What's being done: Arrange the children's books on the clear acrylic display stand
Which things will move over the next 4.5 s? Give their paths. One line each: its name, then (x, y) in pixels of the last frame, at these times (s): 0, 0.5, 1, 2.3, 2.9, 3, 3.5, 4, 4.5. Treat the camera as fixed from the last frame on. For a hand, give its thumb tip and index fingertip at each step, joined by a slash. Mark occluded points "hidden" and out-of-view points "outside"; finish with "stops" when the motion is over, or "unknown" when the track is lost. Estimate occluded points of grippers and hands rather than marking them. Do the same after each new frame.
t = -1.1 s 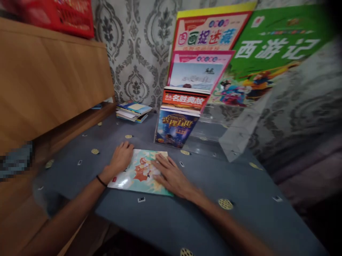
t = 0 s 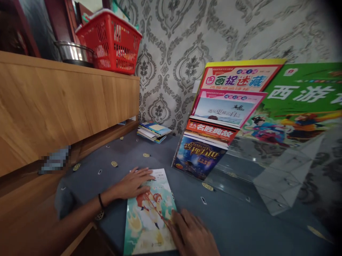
teal Journey to the West paperback: (151, 210) (152, 210) (152, 207) (152, 209) (151, 211) (149, 206) (148, 206) (148, 206) (155, 204)
left hand: (150, 189)/(155, 180) (153, 182)/(158, 177) (156, 178)/(158, 173) (157, 178)/(158, 174) (158, 180)/(161, 175) (158, 180)/(162, 176) (146, 179)/(148, 170) (138, 182)/(137, 169) (141, 176)/(148, 177)
right hand: (173, 221)/(170, 213) (161, 181)/(158, 175) (161, 174)/(157, 168) (171, 212)/(165, 204) (171, 212)/(165, 204) (171, 212)/(164, 204) (172, 213)/(164, 204) (171, 213)/(163, 203) (171, 212)/(174, 187)

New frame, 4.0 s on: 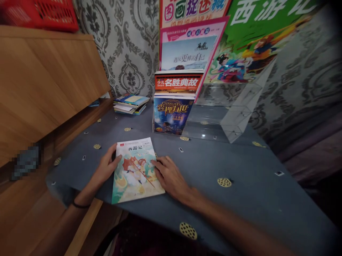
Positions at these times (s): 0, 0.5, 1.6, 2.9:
teal Journey to the West paperback: (136, 169) (140, 166) (169, 173) (162, 174)
left hand: (122, 154)/(120, 144) (123, 148)/(129, 147) (180, 209)/(171, 195) (175, 207)/(178, 178)
right hand: (155, 167)/(148, 163) (154, 166)/(153, 148) (172, 147)/(167, 140) (180, 138)/(168, 146)

